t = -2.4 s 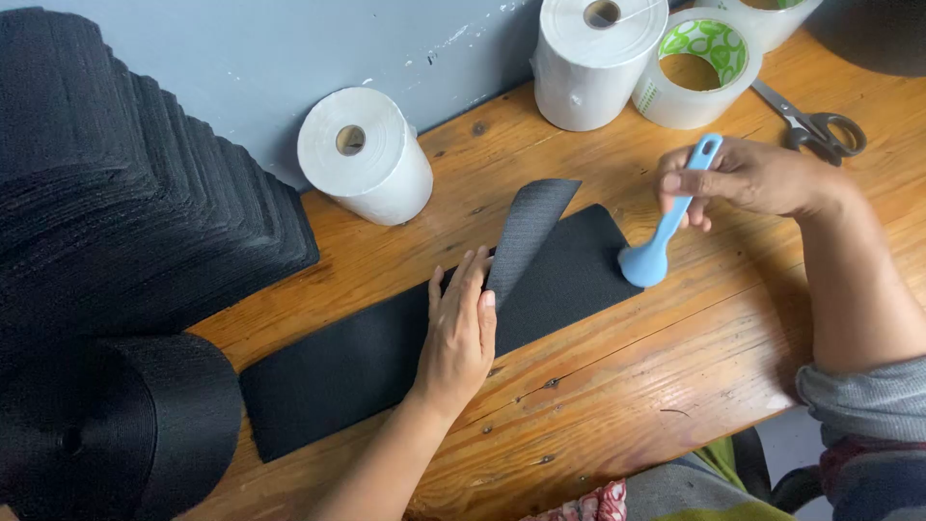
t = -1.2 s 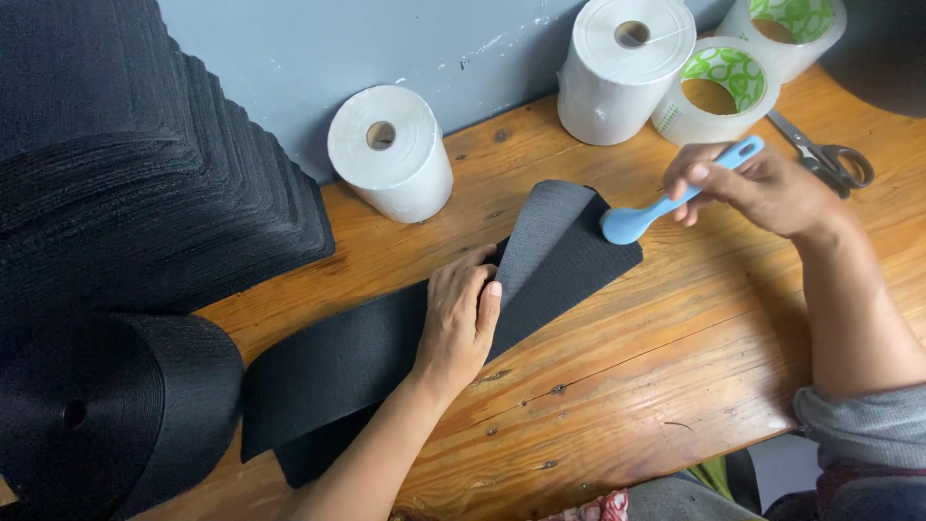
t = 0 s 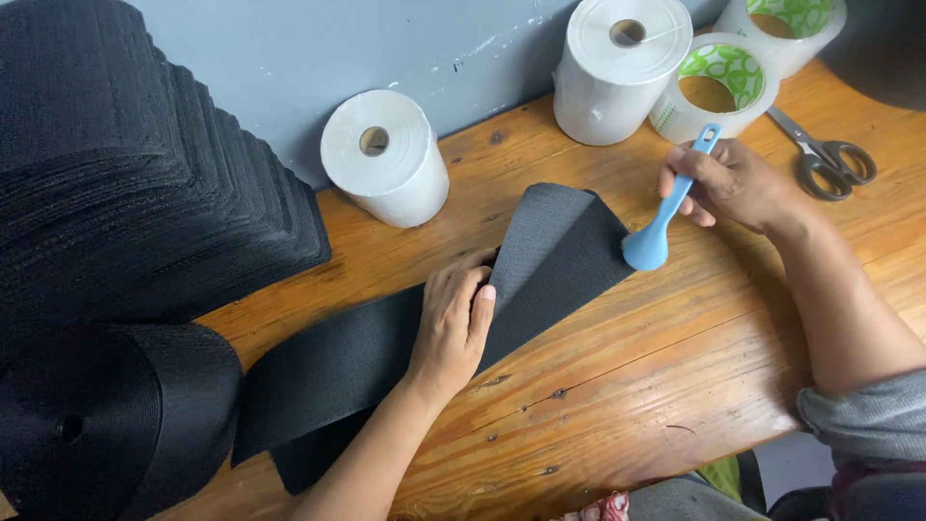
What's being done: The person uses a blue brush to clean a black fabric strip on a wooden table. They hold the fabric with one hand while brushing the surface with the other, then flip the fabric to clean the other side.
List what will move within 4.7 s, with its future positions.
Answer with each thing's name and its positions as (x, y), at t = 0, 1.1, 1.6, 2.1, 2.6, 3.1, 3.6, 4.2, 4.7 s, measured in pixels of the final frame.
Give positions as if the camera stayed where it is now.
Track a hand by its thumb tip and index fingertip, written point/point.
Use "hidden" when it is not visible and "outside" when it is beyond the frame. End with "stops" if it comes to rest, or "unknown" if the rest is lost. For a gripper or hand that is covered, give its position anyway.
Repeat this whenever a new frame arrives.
light blue brush: (670, 207) (664, 161) (668, 192) (675, 203) (673, 197) (666, 195) (664, 198) (667, 195) (669, 190)
right hand: (669, 151)/(665, 199) (685, 123)/(661, 151) (677, 147)/(664, 183) (682, 159)/(669, 197) (692, 178)/(666, 190) (675, 155)/(655, 192) (671, 157)/(654, 194) (674, 155)/(656, 190) (682, 140)/(664, 187)

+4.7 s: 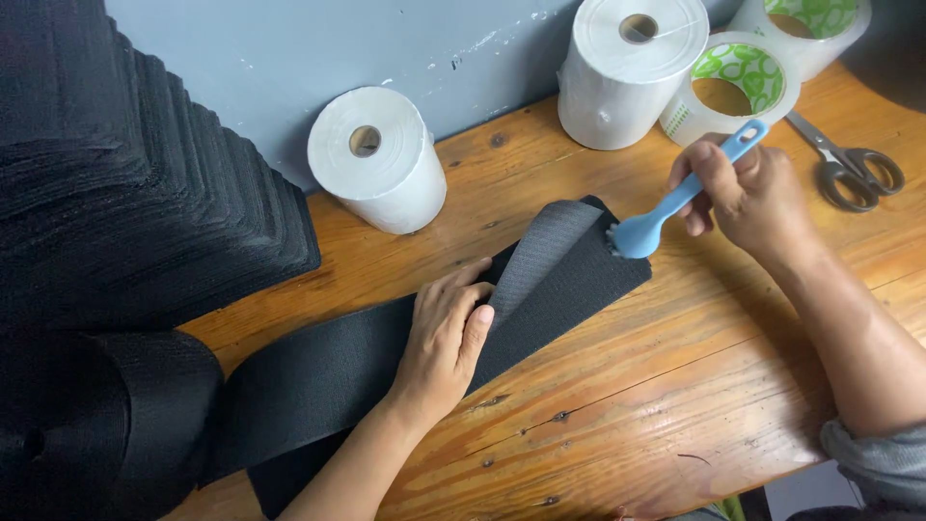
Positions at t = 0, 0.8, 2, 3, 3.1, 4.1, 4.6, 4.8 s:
light blue brush: (681, 195) (704, 190) (679, 191) (687, 196) (682, 197) (676, 211) (712, 152) (702, 173)
right hand: (696, 141)/(676, 192) (715, 142)/(697, 188) (698, 139)/(669, 180) (703, 156)/(679, 188) (703, 145)/(681, 185) (685, 166)/(668, 201) (733, 125)/(706, 145) (721, 149)/(695, 168)

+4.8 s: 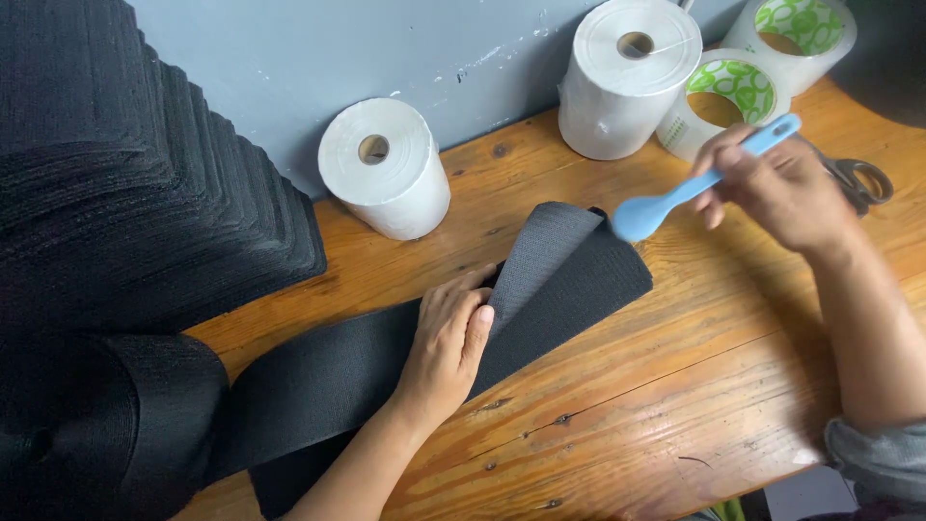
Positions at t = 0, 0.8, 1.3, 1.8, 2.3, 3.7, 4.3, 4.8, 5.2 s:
light blue brush: (697, 184) (679, 234) (708, 177) (665, 214) (701, 172) (724, 209) (678, 225) (681, 183) (700, 183)
black fabric strip: (424, 339) (424, 339) (422, 340) (422, 343) (426, 345) (435, 356) (435, 357) (438, 355) (443, 358)
left hand: (486, 313)/(498, 301) (485, 313)/(500, 302) (485, 314)/(498, 303) (494, 317)/(499, 305) (517, 336)/(507, 309) (547, 371)/(531, 306) (546, 376)/(540, 310) (547, 377)/(543, 312) (551, 386)/(548, 318)
right hand: (715, 162)/(690, 180) (679, 205)/(670, 234) (717, 143)/(707, 178) (677, 176)/(662, 208) (724, 139)/(697, 161) (727, 158)/(701, 195) (678, 181)/(667, 214) (700, 156)/(673, 179) (710, 151)/(689, 187)

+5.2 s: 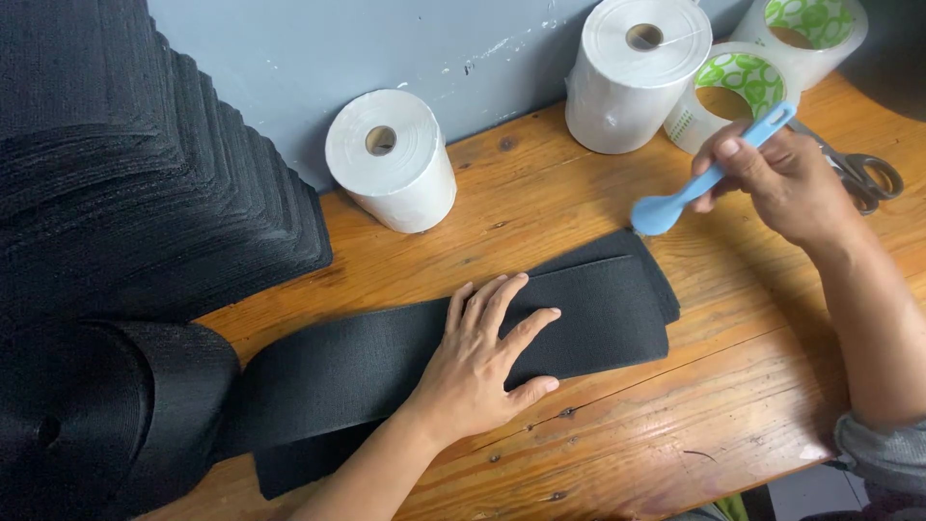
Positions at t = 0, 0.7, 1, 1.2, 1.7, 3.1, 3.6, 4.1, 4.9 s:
light blue brush: (709, 177) (713, 214) (713, 181) (693, 203) (718, 208) (695, 175) (665, 233) (689, 210) (640, 217)
left hand: (557, 379)/(555, 312) (555, 377)/(552, 311) (556, 375)/(552, 308) (555, 376)/(551, 310) (555, 375)/(551, 309) (552, 379)/(551, 314) (560, 370)/(537, 294) (553, 363)/(534, 299) (554, 365)/(540, 292)
right hand: (719, 144)/(697, 181) (721, 180)/(704, 216) (734, 156)/(702, 181) (704, 170)/(686, 200) (729, 169)/(709, 203) (706, 140)/(686, 172) (615, 318)/(579, 240) (637, 242)/(619, 235) (660, 175)/(645, 206)

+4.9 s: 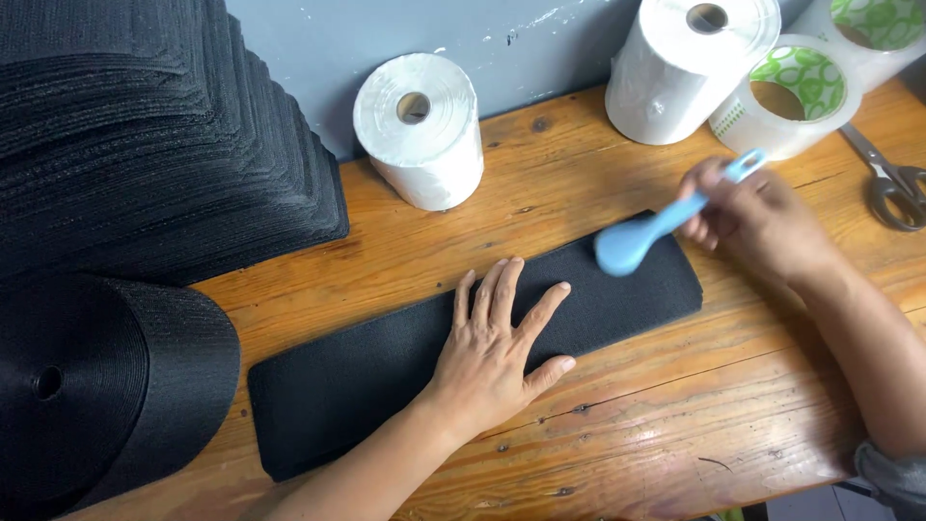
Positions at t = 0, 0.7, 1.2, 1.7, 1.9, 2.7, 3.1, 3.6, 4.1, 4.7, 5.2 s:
light blue brush: (676, 216) (673, 226) (712, 187) (747, 168) (674, 207) (747, 195) (801, 180) (744, 240) (747, 237) (758, 235) (787, 188)
right hand: (704, 173)/(682, 204) (699, 192)/(674, 215) (744, 138)/(722, 172) (782, 115)/(753, 152) (703, 178)/(674, 195) (773, 139)/(751, 180) (823, 132)/(811, 169) (665, 335)/(619, 221) (676, 331)/(627, 213) (676, 324)/(632, 237) (817, 157)/(770, 180)

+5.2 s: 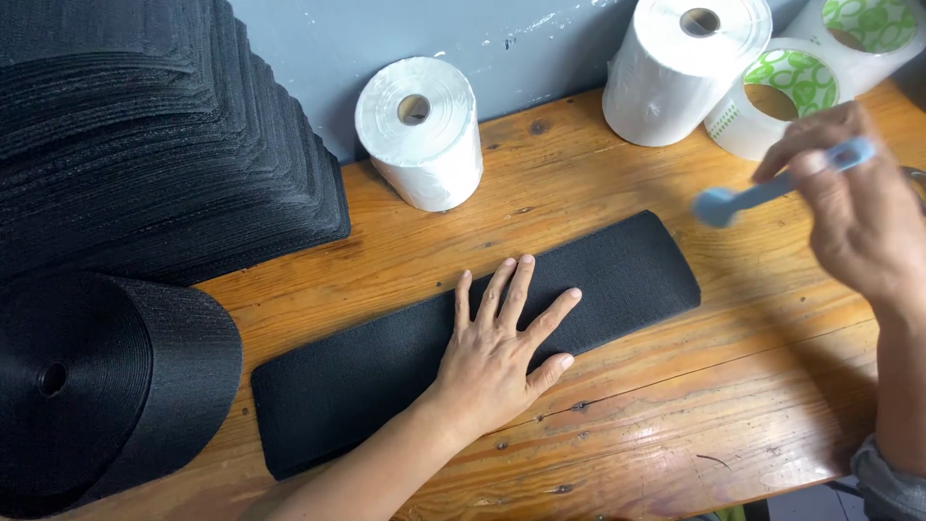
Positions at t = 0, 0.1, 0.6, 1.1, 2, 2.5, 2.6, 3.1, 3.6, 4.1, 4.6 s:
light blue brush: (780, 185) (794, 172) (671, 200) (690, 254) (663, 228) (688, 199) (706, 195) (701, 254) (804, 181) (703, 248) (711, 249)
right hand: (808, 155)/(763, 178) (870, 125)/(809, 155) (708, 161)/(683, 185) (697, 206)/(687, 246) (687, 186)/(663, 215) (725, 148)/(700, 178) (744, 141)/(722, 174) (695, 206)/(690, 246) (788, 150)/(764, 179) (621, 346)/(581, 247) (626, 339)/(587, 257)

